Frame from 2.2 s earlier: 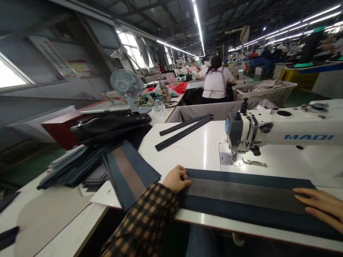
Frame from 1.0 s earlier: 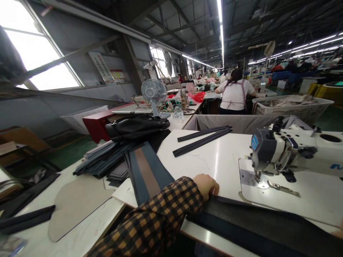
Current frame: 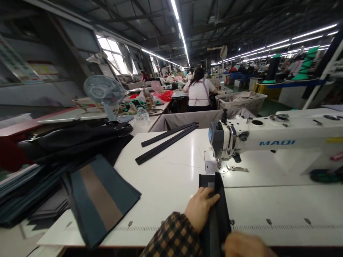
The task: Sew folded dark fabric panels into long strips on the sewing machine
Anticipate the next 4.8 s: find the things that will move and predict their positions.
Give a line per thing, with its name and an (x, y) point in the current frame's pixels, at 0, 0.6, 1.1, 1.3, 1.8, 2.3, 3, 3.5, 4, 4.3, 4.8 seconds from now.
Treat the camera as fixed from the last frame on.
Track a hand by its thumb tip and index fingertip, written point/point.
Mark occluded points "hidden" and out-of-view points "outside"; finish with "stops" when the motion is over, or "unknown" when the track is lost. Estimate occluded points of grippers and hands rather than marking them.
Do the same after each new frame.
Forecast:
dark fabric panel with gray center band: (216, 225) (229, 220) (231, 224) (235, 225) (235, 224) (233, 210) (232, 203) (233, 207) (233, 208) (227, 205) (226, 205)
left hand: (212, 202)/(222, 196) (225, 202)/(230, 194) (219, 198)/(219, 185) (219, 200)/(221, 182) (222, 198)/(222, 180) (222, 188)/(220, 174) (222, 181)/(219, 169) (221, 179)/(220, 170) (222, 179)/(223, 175) (220, 174)/(221, 179) (218, 175)/(218, 178)
right hand: (236, 246)/(225, 229) (235, 204)/(224, 186) (234, 204)/(223, 186) (234, 203)/(224, 186) (234, 204)/(223, 185) (232, 193)/(221, 176) (230, 187)/(220, 171) (230, 186)/(221, 171) unknown

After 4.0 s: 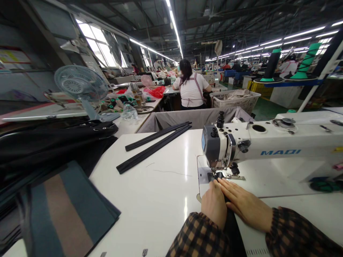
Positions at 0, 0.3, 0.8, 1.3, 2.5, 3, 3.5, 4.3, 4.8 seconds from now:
dark fabric panel with gray center band: (232, 230) (225, 227) (224, 226) (225, 230) (230, 247) outside (239, 250) (238, 244) (237, 235)
left hand: (219, 193)/(220, 187) (217, 188)/(217, 193) (214, 189)/(214, 191) (216, 192)/(213, 180) outside/(224, 249) outside (229, 224)/(223, 206) (225, 231)/(224, 205) (222, 210)/(221, 190)

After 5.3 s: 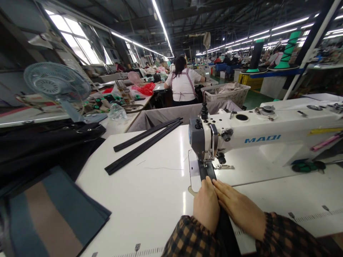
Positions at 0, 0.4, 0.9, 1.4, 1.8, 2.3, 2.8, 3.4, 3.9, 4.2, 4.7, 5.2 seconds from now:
dark fabric panel with gray center band: (222, 210) (211, 190) (214, 191) (212, 189) (210, 181) (206, 170) (205, 169) (207, 168) (207, 168) (207, 169) (206, 168) (191, 121)
left hand: (210, 193)/(209, 178) (211, 219)/(211, 197) (214, 211)/(211, 194) (214, 219)/(214, 196) (214, 215)/(213, 191) (212, 201)/(213, 183) (208, 200)/(214, 186) (208, 200)/(214, 189) (206, 191)/(212, 186) (206, 189)/(212, 186) (206, 194)/(212, 188) (199, 175)/(207, 169)
right hand: (219, 201)/(210, 187) (222, 214)/(213, 197) (228, 212)/(221, 192) (227, 222)/(214, 203) (226, 220)/(213, 201) (222, 199)/(210, 187) (218, 199)/(210, 188) (221, 196)/(212, 192) (220, 189)/(212, 188) (221, 189)/(212, 188) (215, 190)/(213, 192) (215, 177)/(207, 175)

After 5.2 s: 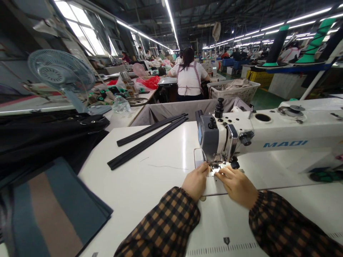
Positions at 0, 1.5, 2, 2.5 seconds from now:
dark fabric panel with gray center band: (199, 117) (168, 207) (177, 221) (170, 251)
left hand: (205, 176)/(214, 170) (158, 205)/(166, 191) (167, 232)/(171, 235) outside/(171, 226)

